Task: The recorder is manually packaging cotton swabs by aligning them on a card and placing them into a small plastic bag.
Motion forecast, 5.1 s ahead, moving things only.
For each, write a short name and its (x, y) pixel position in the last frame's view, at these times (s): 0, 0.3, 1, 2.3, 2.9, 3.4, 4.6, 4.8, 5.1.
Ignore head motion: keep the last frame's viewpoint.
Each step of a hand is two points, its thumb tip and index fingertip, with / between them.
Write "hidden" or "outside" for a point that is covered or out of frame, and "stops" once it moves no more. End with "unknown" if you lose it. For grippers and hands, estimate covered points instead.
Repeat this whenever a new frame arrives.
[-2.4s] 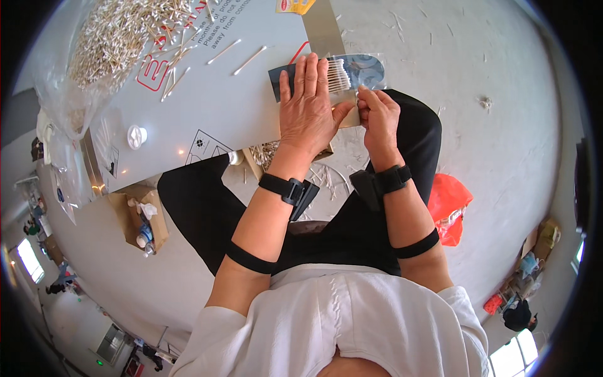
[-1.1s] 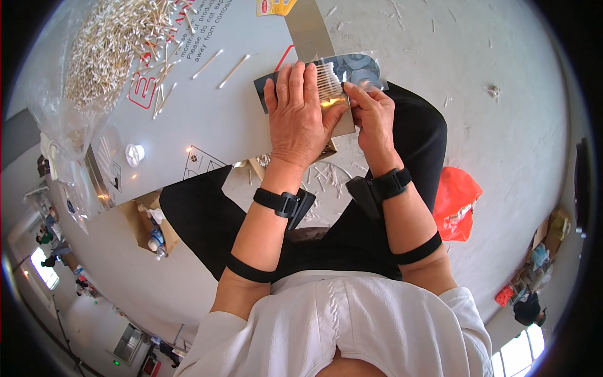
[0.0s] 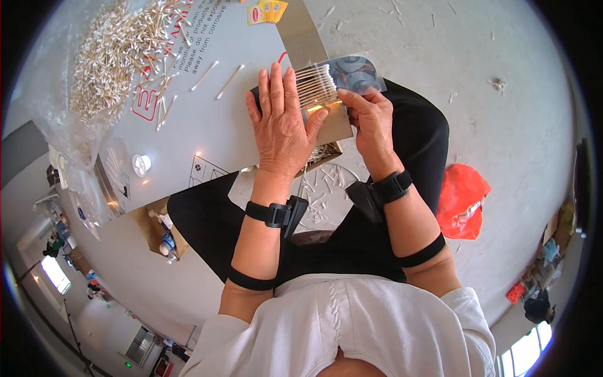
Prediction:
single cotton swab: hidden hidden hidden (310, 76) (303, 78) (300, 80) (292, 82) stops

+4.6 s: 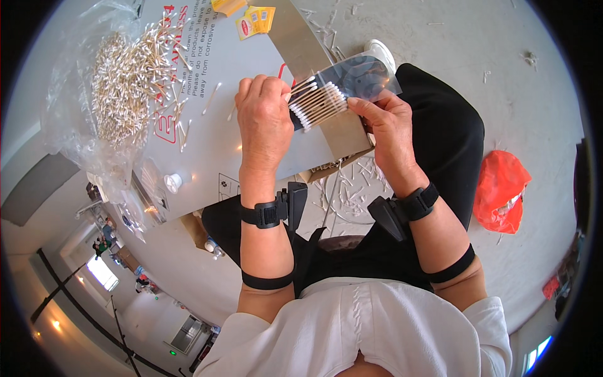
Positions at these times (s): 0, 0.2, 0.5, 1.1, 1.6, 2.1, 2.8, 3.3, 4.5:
single cotton swab: (301, 91) (301, 91) (301, 92) (300, 86) (349, 114) (351, 112) (348, 120) (346, 128) (304, 81)
left hand: (286, 95)/(286, 93) (286, 95)/(287, 92) (285, 95)/(286, 92) (295, 104)/(292, 104) (345, 130)/(340, 132) (347, 130)/(342, 131) (347, 127)/(342, 125) (335, 126)/(336, 122) (286, 87)/(289, 81)
right hand: (350, 100)/(351, 100) (351, 101)/(351, 100) (349, 100)/(352, 102) (381, 89)/(384, 93) (358, 109)/(353, 110) (358, 107)/(355, 109) (359, 122)/(359, 117) (356, 134)/(355, 125) (372, 99)/(376, 101)

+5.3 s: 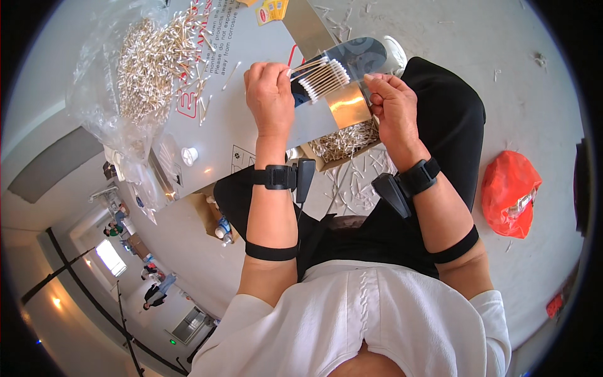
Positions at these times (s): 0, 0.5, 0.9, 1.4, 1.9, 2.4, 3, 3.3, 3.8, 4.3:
left hand: (286, 72)/(284, 66) (289, 80)/(276, 65) (319, 97)/(276, 71) (329, 95)/(281, 69) (335, 95)/(283, 64) (333, 95)/(311, 66) (325, 86)/(287, 58) (329, 86)/(290, 59) (327, 85)/(304, 59) (336, 88)/(315, 61)
right hand: (366, 74)/(370, 77) (363, 71)/(370, 76) (346, 74)/(358, 83) (345, 75)/(353, 77) (347, 74)/(354, 76) (347, 76)/(353, 78) (360, 58)/(359, 67) (349, 52)/(349, 55) (349, 48)/(348, 52) (349, 55)/(349, 56)

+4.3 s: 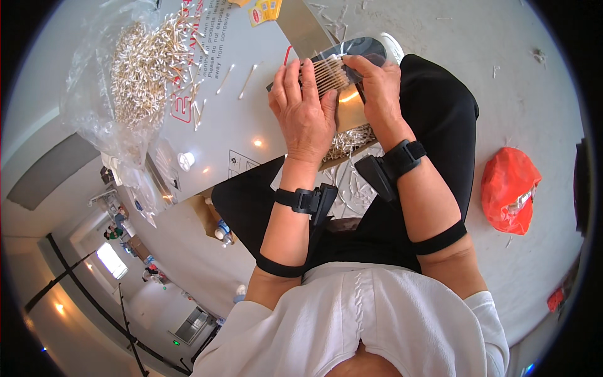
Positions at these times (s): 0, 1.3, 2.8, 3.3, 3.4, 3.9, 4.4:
yellow paper label with white back: (262, 12) (262, 12) (262, 12) (262, 12) (262, 12) (262, 12) (270, 23)
left hand: (333, 90)/(311, 62) (345, 98)/(290, 67) (320, 102)/(301, 87) (352, 103)/(312, 65) (349, 101)/(309, 64) (257, 40)/(248, 28) (261, 27)/(251, 24)
right hand: (346, 55)/(346, 56) (344, 45)/(348, 54) (356, 69)/(366, 81) (356, 64)/(369, 78) (357, 63)/(370, 76) (396, 57)/(389, 71) (392, 57)/(388, 70)

